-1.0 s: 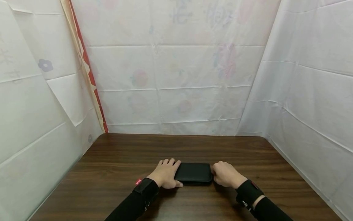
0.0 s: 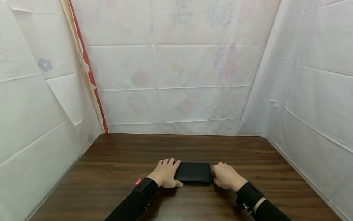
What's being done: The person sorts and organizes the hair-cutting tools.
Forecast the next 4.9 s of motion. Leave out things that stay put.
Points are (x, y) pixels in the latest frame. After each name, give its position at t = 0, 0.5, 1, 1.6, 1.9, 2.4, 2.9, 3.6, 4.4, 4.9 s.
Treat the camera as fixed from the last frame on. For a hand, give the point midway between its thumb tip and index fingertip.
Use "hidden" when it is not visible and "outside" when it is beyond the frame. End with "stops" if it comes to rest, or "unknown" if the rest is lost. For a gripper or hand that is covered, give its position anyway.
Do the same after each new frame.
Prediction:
right hand: (213, 178) (212, 179) (213, 180) (213, 181) (213, 182) (212, 183) (212, 182) (211, 185) stops

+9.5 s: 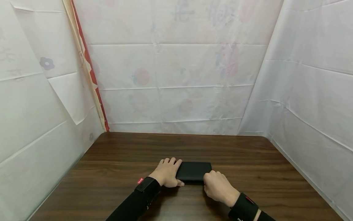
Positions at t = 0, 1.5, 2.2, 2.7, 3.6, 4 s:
right hand: (204, 185) (199, 187) (198, 187) (196, 188) (189, 186) (190, 186)

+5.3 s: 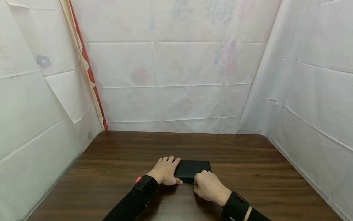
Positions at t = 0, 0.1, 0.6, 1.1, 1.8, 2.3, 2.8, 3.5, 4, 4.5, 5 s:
left hand: (177, 171) (177, 171) (178, 173) (181, 179) (186, 186) (186, 187) (186, 188) (185, 184) stops

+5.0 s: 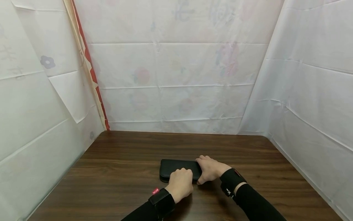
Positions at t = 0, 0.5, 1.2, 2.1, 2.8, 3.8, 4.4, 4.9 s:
left hand: (185, 184) (184, 185) (181, 185) (177, 185) (177, 185) (173, 184) stops

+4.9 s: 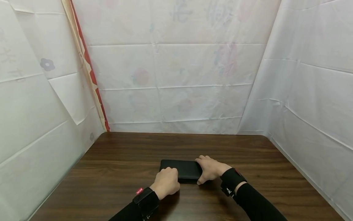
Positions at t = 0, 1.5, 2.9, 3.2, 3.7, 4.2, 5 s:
left hand: (170, 185) (163, 184) (159, 183) (158, 183) (157, 182) stops

